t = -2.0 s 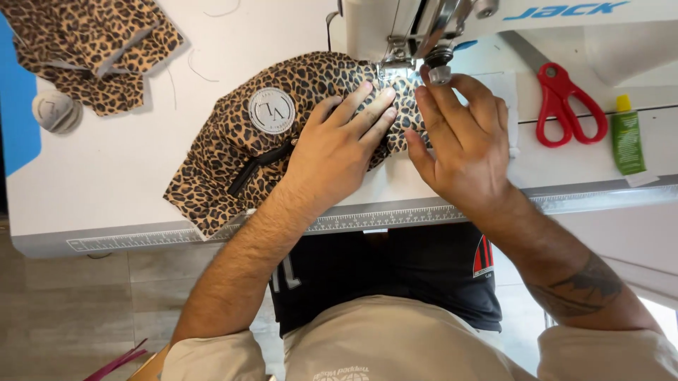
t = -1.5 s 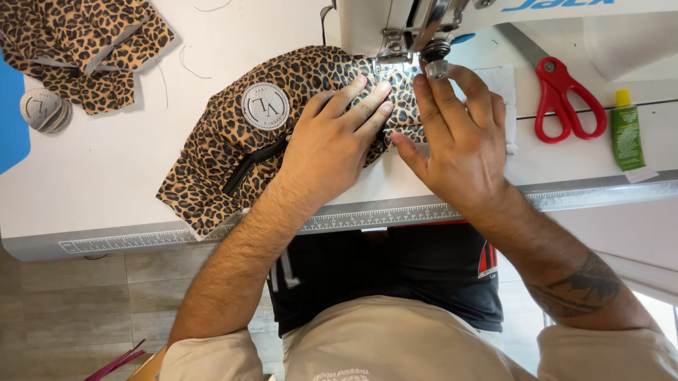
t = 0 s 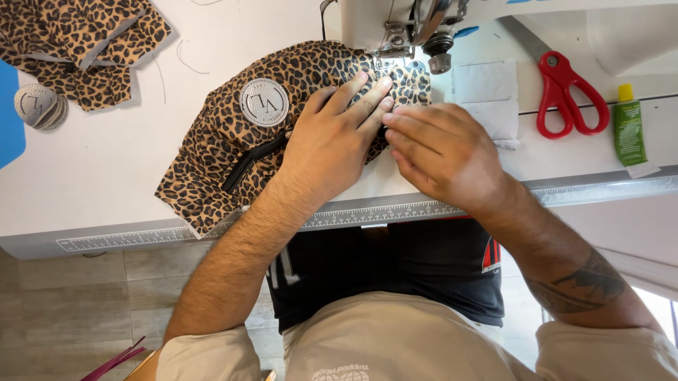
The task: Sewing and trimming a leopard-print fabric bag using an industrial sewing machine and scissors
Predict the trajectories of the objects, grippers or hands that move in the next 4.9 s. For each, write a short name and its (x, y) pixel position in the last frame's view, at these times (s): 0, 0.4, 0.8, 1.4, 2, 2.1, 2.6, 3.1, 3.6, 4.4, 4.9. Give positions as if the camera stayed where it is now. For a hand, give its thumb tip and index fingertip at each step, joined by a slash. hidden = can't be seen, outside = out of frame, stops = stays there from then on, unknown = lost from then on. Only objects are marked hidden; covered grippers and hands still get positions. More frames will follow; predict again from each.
leopard-print zippered bag: (284, 124) (285, 124) (276, 99) (271, 92) (268, 75) (270, 74) (270, 73) (268, 66) (265, 62) stops
left hand: (375, 131)/(388, 98) (377, 129)/(364, 94) (372, 114)/(360, 72) (371, 100)/(360, 58) (367, 83)/(356, 46) (367, 85)/(356, 45) (366, 83)/(355, 46) (365, 76)/(357, 39) (364, 72)/(356, 37) (365, 71)/(353, 47) (363, 70)/(351, 51)
right hand: (391, 142)/(389, 131) (382, 153)/(381, 131) (379, 145)/(376, 112) (387, 143)/(383, 116) (390, 134)/(389, 100) (391, 135)/(389, 102) (392, 132)/(387, 99) (393, 131)/(389, 95) (407, 126)/(418, 82) (405, 126)/(425, 79) (402, 127)/(418, 84)

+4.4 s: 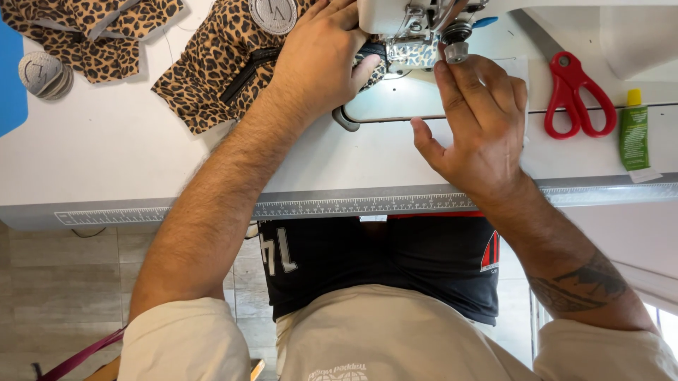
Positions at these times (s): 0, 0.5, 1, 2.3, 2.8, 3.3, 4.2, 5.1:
leopard-print zippered bag: (275, 40) (275, 43) (273, 39) (265, 32) (300, 70) (313, 164) (247, 207) (278, 247)
red-handled scissors: (567, 75) (567, 75) (567, 75) (567, 75) (567, 75) (567, 75) (548, 195) (412, 235)
left hand: (376, 61)/(365, 37) (375, 59)/(364, 40) (375, 57)/(365, 33) (375, 49)/(365, 26) outside (285, 62)/(278, 67) (190, 158)/(170, 191) (248, 197)/(208, 215)
right hand: (416, 115)/(438, 67) (413, 115)/(431, 73) (405, 113)/(427, 64) (445, 140)/(454, 116) unknown

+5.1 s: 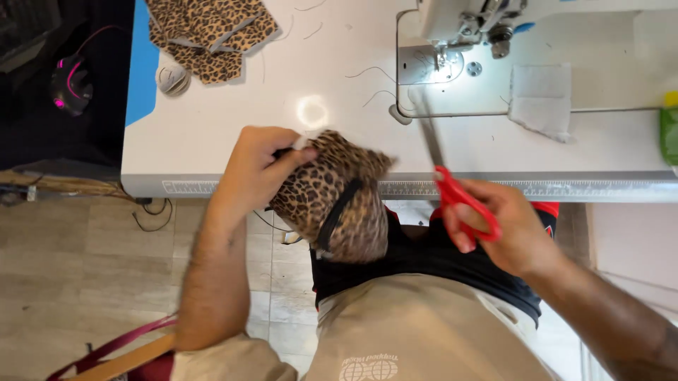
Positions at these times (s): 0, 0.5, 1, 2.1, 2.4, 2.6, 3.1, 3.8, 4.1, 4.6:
leopard-print zippered bag: (335, 197) (356, 263) (359, 258) (396, 259) (403, 254) (398, 250) (370, 253) (352, 245) stops
red-handled scissors: (447, 184) (501, 243) (495, 256) (467, 242) (482, 241) (581, 190) (579, 171) (435, 226) (422, 224) (604, 129)
left hand: (316, 154)/(285, 165) (429, 239)/(423, 239) (429, 211)/(429, 207) (451, 215)/(451, 217) (437, 212)/(438, 213) (411, 208)/(418, 209) (383, 219)/(398, 210) (377, 207)/(374, 211) (379, 211)/(373, 215) (373, 213)/(368, 215)
right hand: (457, 208)/(436, 198) (509, 283)/(502, 230) (500, 294)/(504, 244) (471, 267)/(473, 233) (493, 268)/(492, 234) (583, 221)/(590, 180) (590, 205)/(586, 187) (441, 247)/(440, 225) (429, 245)/(430, 228) (593, 173)/(602, 137)

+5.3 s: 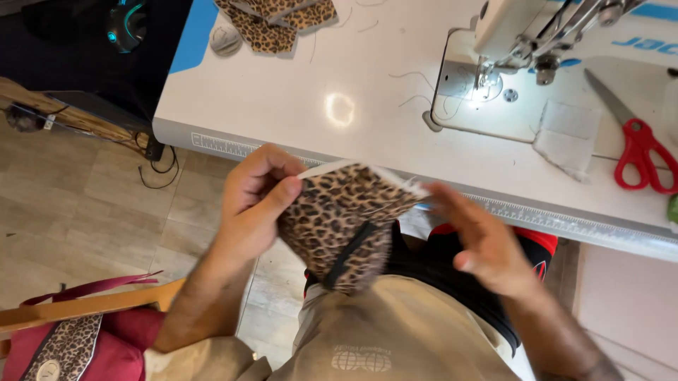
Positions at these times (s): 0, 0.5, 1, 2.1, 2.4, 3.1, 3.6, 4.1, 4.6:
leopard-print zippered bag: (344, 222) (392, 177) (380, 169) (375, 192) (347, 162) (326, 92) (304, 126) (260, 274) (263, 281)
left hand: (303, 180)/(308, 177) (348, 125)/(346, 129) (352, 160)/(350, 154) (289, 166)/(307, 149) (244, 150)/(248, 128) (214, 88)/(199, 82) (198, 133)/(191, 130) (170, 324)/(176, 318) outside
right hand: (460, 258)/(442, 192) (435, 174)/(427, 155) (448, 156)/(428, 146) (438, 215)/(417, 189) (455, 180)/(439, 143) (412, 89)/(434, 59) (402, 109)/(402, 83) (303, 227)/(287, 216) (274, 255)/(258, 245)

